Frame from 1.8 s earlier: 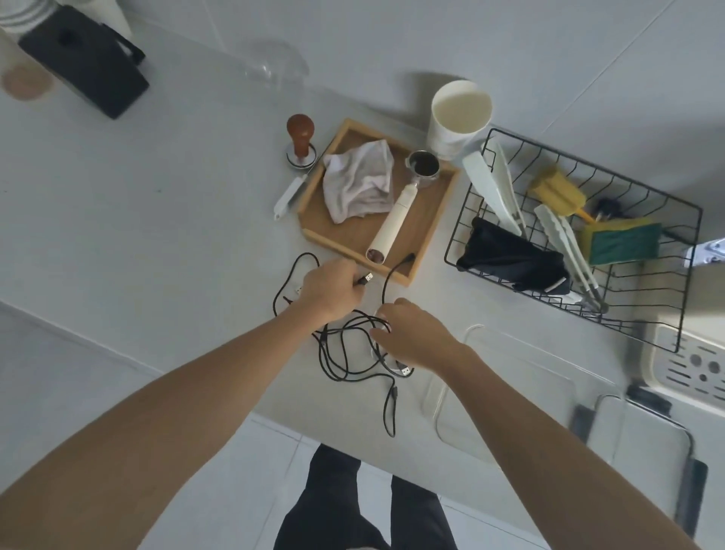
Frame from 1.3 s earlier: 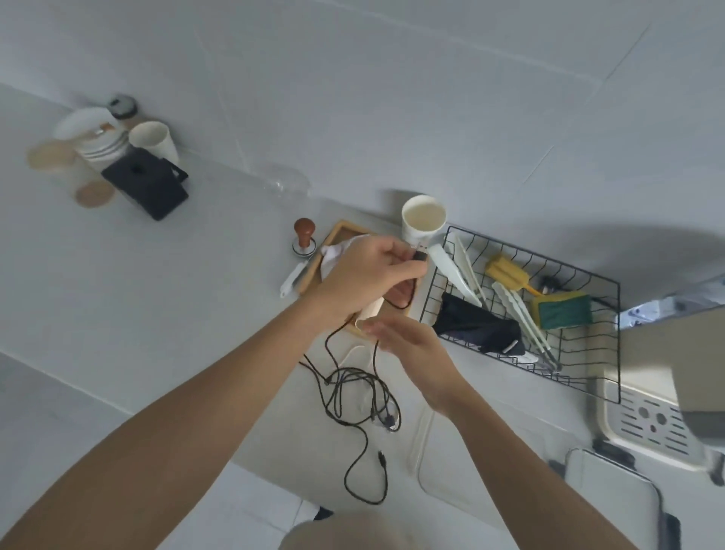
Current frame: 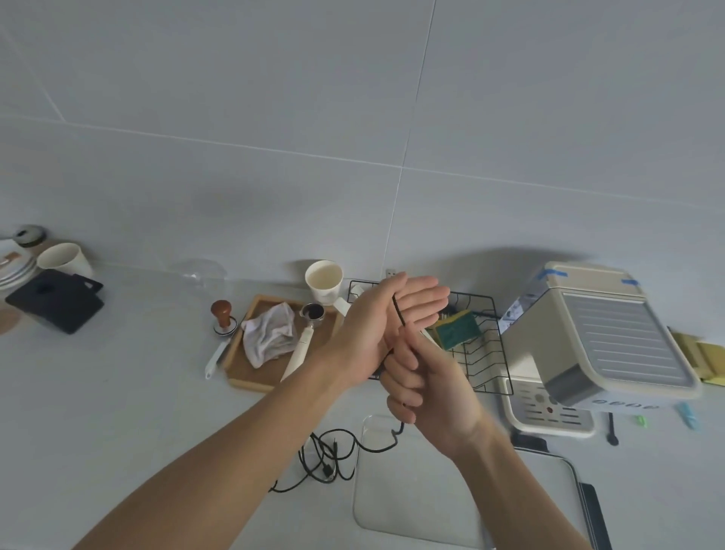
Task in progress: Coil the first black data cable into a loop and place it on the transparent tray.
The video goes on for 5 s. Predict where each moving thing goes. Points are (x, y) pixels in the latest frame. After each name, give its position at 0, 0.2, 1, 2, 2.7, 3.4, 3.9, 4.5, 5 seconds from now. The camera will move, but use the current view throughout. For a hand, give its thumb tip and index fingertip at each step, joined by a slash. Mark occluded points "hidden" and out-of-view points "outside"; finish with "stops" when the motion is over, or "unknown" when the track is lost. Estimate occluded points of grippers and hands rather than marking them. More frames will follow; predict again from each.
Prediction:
black USB data cable: (399, 391) (409, 380) (399, 306) (445, 334) (472, 385) (442, 363) (478, 382) (495, 406) (494, 403)
left hand: (401, 278)/(432, 286) (400, 260)/(447, 273) (394, 241)/(436, 267) (448, 300)/(467, 324) (467, 311)/(490, 329) (441, 307)/(472, 321) (470, 325)/(484, 341) (503, 357)/(506, 382) (498, 351)/(500, 381)
right hand: (402, 329)/(417, 366) (409, 340)/(422, 383) (413, 259)/(420, 289) (468, 274)/(475, 306) (463, 379)/(500, 409) (449, 396)/(448, 418) (556, 423)/(530, 413) (516, 389)/(513, 408) (515, 388)/(504, 408)

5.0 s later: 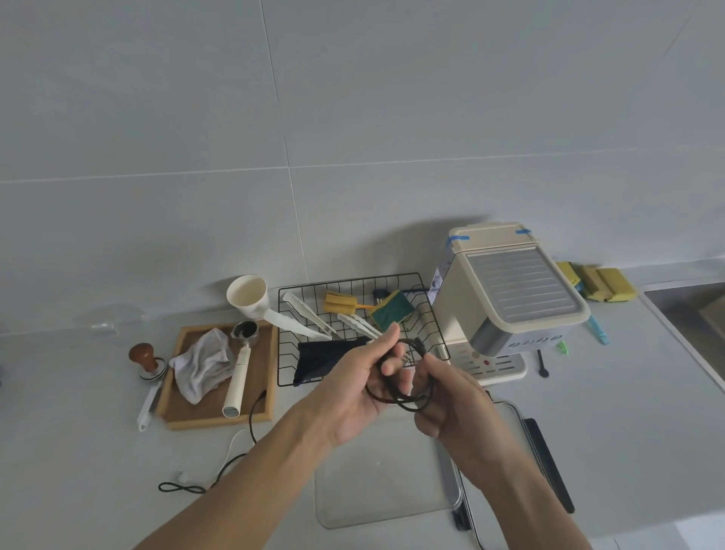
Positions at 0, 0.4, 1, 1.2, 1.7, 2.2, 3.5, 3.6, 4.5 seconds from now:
black USB data cable: (402, 376) (404, 369) (417, 383) (408, 380) (409, 378) (394, 387) (389, 389) (387, 381) (356, 381)
left hand: (397, 327)/(403, 354) (388, 321)/(399, 348) (407, 336)/(417, 367) (395, 336)/(396, 370) (388, 347)/(391, 380) (392, 344)/(400, 377) (390, 340)/(382, 366) (383, 334)/(378, 360) (357, 321)/(353, 341)
right hand: (418, 357)/(413, 378) (420, 355)/(406, 371) (415, 388)/(402, 389) (417, 386)/(400, 390) (400, 373)/(411, 381) (430, 361)/(416, 362) (408, 349)/(406, 353) (410, 343)/(412, 353) (374, 357)/(356, 373)

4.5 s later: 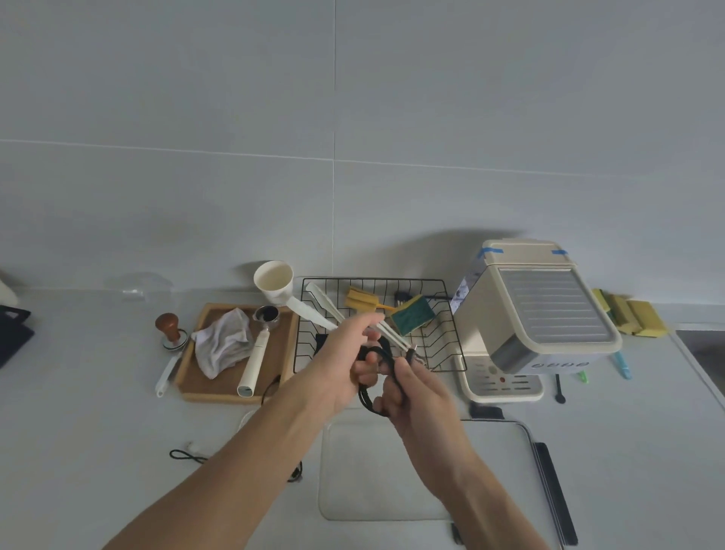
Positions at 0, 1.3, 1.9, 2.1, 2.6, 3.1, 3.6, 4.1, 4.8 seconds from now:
black USB data cable: (379, 378) (405, 355) (395, 356) (396, 354) (392, 358) (400, 362) (395, 370) (401, 374) (397, 381)
left hand: (387, 319)/(381, 338) (397, 331)/(401, 357) (372, 331)/(391, 341) (374, 326)/(393, 334) (369, 328)/(384, 340) (397, 334)/(406, 353) (391, 341)/(394, 361) (395, 348)/(399, 366) (397, 356)/(396, 381)
right hand: (401, 357)/(381, 370) (433, 339)/(423, 365) (424, 352)/(399, 358) (423, 352)/(407, 357) (424, 362)/(410, 355) (416, 368)/(403, 372) (397, 381)/(390, 388) (405, 377)/(419, 361) (409, 392)/(416, 375)

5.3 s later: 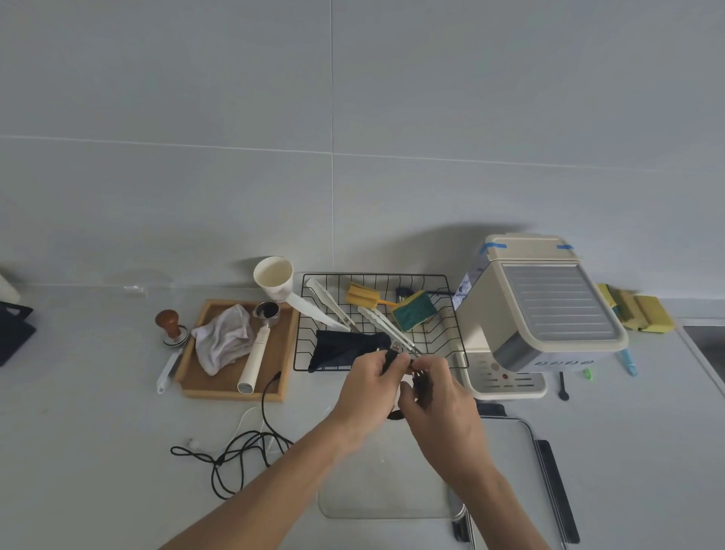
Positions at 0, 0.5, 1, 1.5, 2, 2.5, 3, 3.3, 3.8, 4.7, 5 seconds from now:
black USB data cable: (404, 383) (400, 373) (393, 381) (395, 381) (392, 384) (403, 382) (398, 391) (395, 392) (392, 400) (384, 439) (380, 440)
left hand: (406, 352)/(421, 370) (394, 346)/(405, 367) (382, 348)/(391, 362) (385, 347)/(391, 367) (384, 357)/(389, 374) (407, 353)/(404, 373) (388, 353)/(398, 380) (393, 379)/(405, 388) (398, 391)/(407, 389) (370, 424)/(379, 421) (364, 432)/(374, 426)
right hand: (410, 385)/(412, 372) (415, 405)/(414, 395) (403, 387)/(414, 367) (392, 397)/(395, 377) (402, 376)/(403, 379) (427, 364)/(405, 377) (418, 373)/(407, 386) (414, 371)/(404, 384) (408, 377)/(395, 393) (393, 439)/(394, 439) (391, 443)/(394, 442)

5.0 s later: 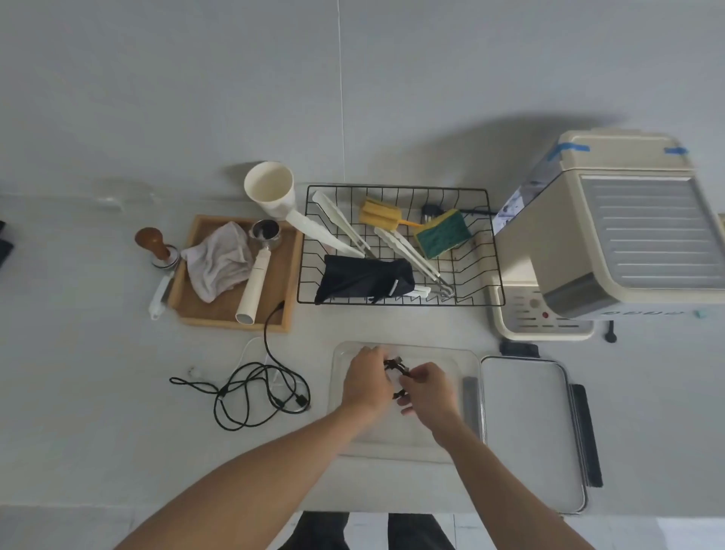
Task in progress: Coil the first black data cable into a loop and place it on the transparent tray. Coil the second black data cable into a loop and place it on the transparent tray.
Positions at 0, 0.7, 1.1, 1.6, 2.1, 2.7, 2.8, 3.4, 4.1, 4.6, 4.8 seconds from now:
black USB data cable: (395, 378) (376, 370) (362, 371) stops
black data cable: (259, 381) (259, 381) (259, 381) (185, 411) (134, 430) outside outside outside hidden (465, 421) (466, 405)
left hand: (378, 370)/(389, 363) (356, 356)/(368, 351) (248, 360)/(249, 350) (229, 422)/(227, 394) (227, 417)/(221, 405) (219, 294)/(251, 316) (194, 270)/(219, 281) (324, 86)/(416, 131) (452, 212)/(544, 271) (414, 228)/(471, 261) (410, 206)/(445, 219)
right hand: (407, 381)/(410, 380) (395, 380)/(394, 379) (392, 378)/(386, 376) (258, 365)/(273, 362) (246, 323)/(251, 341) (256, 228)/(236, 284) (260, 237)/(245, 302) (381, 269)/(378, 358) (451, 344)/(493, 344) (456, 287)/(442, 322) (435, 346)/(435, 386)

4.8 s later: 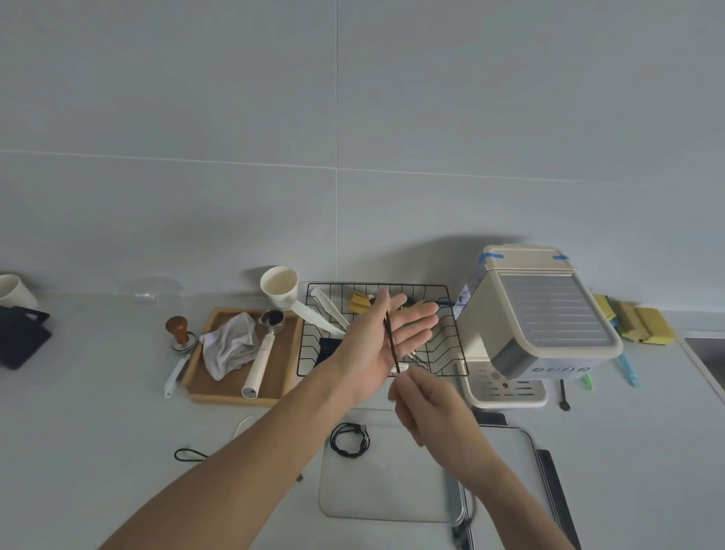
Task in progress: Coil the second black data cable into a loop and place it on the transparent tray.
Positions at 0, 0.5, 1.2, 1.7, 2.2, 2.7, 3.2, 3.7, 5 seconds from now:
black data cable: (394, 349) (400, 372) (395, 348) (408, 367) (392, 383) (407, 378) (413, 367) (416, 361) (398, 357)
left hand: (380, 290)/(405, 300) (413, 328)/(443, 350) (391, 304)/(383, 324) (414, 338)/(399, 362) (407, 351)/(394, 368) (412, 352)/(404, 369) (395, 349)/(406, 354) (378, 356)/(396, 354) (386, 342)/(393, 351)
right hand: (401, 379)/(402, 408) (432, 344)/(465, 362) (408, 378)/(404, 380) (420, 381)/(417, 382) (412, 386)/(404, 385) (426, 381)/(418, 380) (432, 369)/(425, 368) (440, 369)/(432, 370) (427, 377)/(418, 380)

